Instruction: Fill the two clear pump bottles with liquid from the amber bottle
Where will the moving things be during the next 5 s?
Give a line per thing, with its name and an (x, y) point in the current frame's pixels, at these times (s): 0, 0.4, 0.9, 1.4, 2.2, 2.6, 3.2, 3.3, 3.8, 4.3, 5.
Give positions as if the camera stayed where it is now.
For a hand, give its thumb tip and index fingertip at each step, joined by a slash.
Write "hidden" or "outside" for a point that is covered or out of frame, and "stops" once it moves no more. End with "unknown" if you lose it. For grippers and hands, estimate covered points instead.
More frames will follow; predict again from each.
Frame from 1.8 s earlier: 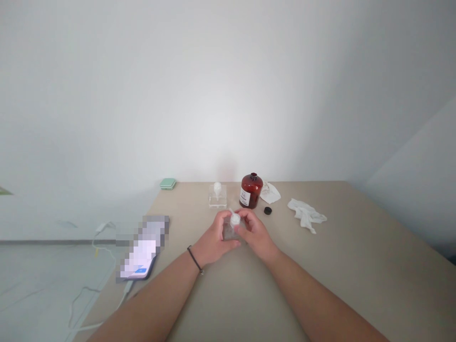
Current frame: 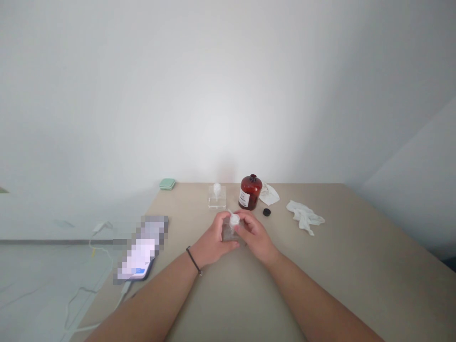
white pump head with tube: (234, 219) (235, 219) (235, 218) (238, 220) (238, 221) (248, 222) (287, 204) (302, 199) (286, 192) (276, 200) (270, 200)
left hand: (237, 244)/(232, 217) (237, 244)/(232, 217) (238, 241)/(232, 212) (239, 243)/(239, 213) (243, 250)/(227, 204) (244, 251)/(232, 209) stops
right hand: (235, 225)/(233, 220) (234, 225)/(234, 220) (236, 224)/(232, 219) (233, 226)/(236, 218) (241, 222)/(241, 215) (247, 222)/(250, 218) (285, 204)/(286, 199) (295, 200)/(299, 195) (283, 195)/(286, 193) (275, 203)/(277, 201) (258, 203)/(266, 185)

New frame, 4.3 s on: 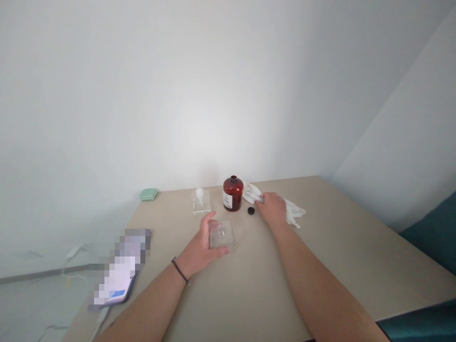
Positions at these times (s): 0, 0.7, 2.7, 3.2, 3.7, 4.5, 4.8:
white pump head with tube: (256, 198) (240, 195) stops
amber bottle with white label: (232, 194) (232, 194) (232, 194) (237, 192) (206, 204) (205, 201) (212, 205)
crumpled white tissue: (294, 212) (294, 212) hidden hidden hidden (277, 197) (286, 209)
left hand: (227, 249)/(215, 213) (228, 251)/(215, 213) (227, 250)/(214, 211) (217, 238)/(212, 211) (208, 229)/(195, 206) (203, 226)/(190, 209) (209, 231)/(197, 211)
right hand: (258, 200)/(260, 198) (240, 202)/(246, 184) (227, 177)/(231, 178) (233, 168)/(239, 172) (200, 175)/(208, 181) (276, 183)/(279, 189) (267, 199)/(267, 195)

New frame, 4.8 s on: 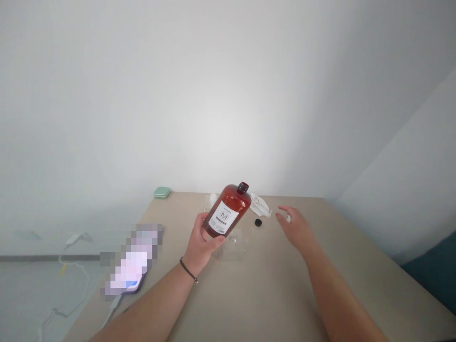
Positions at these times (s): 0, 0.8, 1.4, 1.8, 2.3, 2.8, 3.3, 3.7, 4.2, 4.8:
clear square bottle: (234, 245) (232, 241) (222, 225) (221, 227) (221, 228) (220, 227) stops
amber bottle with white label: (227, 212) (271, 208) (247, 219) (244, 220) (246, 219) (246, 217) (246, 214) stops
left hand: (224, 235)/(212, 215) (237, 261)/(224, 224) (223, 237)/(216, 209) (225, 238)/(217, 208) (223, 238)/(217, 209) stops
right hand: (277, 213)/(276, 209) (265, 216)/(279, 195) (246, 229)/(245, 208) (245, 228)/(242, 210) (248, 227)/(243, 210) (248, 225)/(242, 210) (251, 220)/(239, 207) stops

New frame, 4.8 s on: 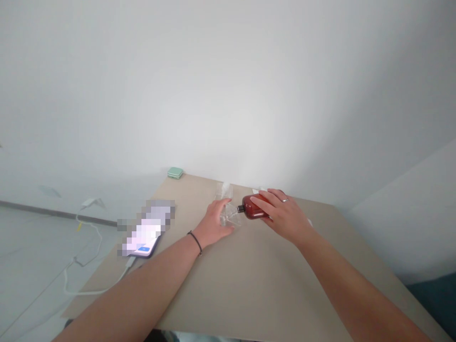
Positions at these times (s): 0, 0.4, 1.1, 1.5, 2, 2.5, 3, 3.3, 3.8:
amber bottle with white label: (259, 206) (259, 206) (259, 204) (259, 204) (259, 203) (257, 201) (255, 198) (253, 198) (248, 195)
left hand: (233, 227)/(231, 201) (233, 227)/(231, 201) (233, 227)/(231, 201) (233, 227)/(231, 201) (233, 227)/(231, 202) (232, 228)/(230, 204) (230, 228)/(226, 204) (229, 228)/(225, 205) (227, 228)/(222, 206)
right hand: (264, 212)/(251, 199) (263, 212)/(251, 199) (263, 209)/(251, 198) (264, 209)/(250, 198) (263, 208)/(249, 198) (262, 206)/(247, 198) (261, 202)/(243, 198) (259, 201)/(241, 198) (253, 200)/(237, 197)

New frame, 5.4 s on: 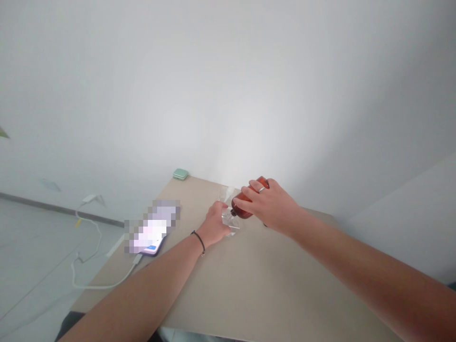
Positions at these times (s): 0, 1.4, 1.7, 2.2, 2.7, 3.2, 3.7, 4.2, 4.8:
clear square bottle: (231, 220) (232, 224) (233, 225) (233, 226) (233, 224) (236, 229) (238, 233) (242, 233) (246, 238)
amber bottle with white label: (250, 198) (266, 204) stops
crumpled white tissue: hidden (321, 238) (321, 238) (321, 238) (314, 221) (274, 222) (272, 227) (295, 221) (297, 221)
left hand: (235, 229)/(227, 211) (229, 235)/(229, 212) (227, 236)/(231, 214) (228, 236)/(231, 211) (231, 236)/(231, 209) (239, 239)/(239, 214) (243, 244)/(244, 216) (246, 243)/(248, 218) (248, 242)/(252, 224)
right hand: (254, 207)/(241, 202) (260, 206)/(275, 195) (256, 206)/(270, 199) (292, 214)/(297, 209) (300, 221)/(295, 219) (249, 229)/(241, 222) (245, 228)/(243, 228) (253, 222)/(250, 220) (253, 221)/(251, 227)

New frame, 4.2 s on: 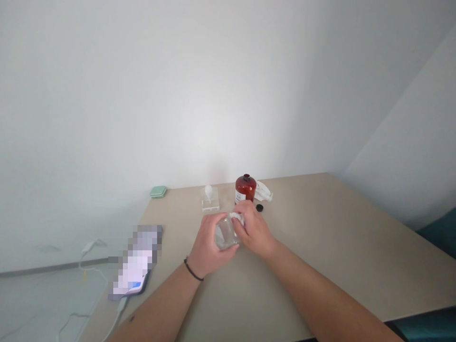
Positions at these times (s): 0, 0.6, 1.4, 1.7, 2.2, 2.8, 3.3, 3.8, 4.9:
clear square bottle: (226, 234) (229, 238) (223, 224) (220, 223) (225, 227) (226, 229) (225, 229) stops
white pump head with tube: (266, 193) (266, 193) (266, 193) (266, 193) (266, 193) (266, 192) (268, 194) (282, 187) (252, 211)
crumpled white tissue: (237, 218) (238, 217) (292, 214) (291, 213) (302, 215) stops
left hand: (234, 242)/(226, 215) (235, 241)/(229, 221) (227, 231)/(208, 211) (220, 225)/(205, 206) (227, 232)/(213, 208) (228, 235)/(216, 209) (227, 235)/(216, 209) (227, 235)/(216, 210) (230, 240)/(220, 211)
right hand: (234, 217)/(231, 216) (235, 215)/(237, 222) (271, 195)/(269, 200) (283, 201)/(288, 202) (259, 207)/(259, 201) (266, 199)/(263, 196) (268, 198)/(274, 194) (281, 190)/(285, 189) (255, 208)/(253, 204)

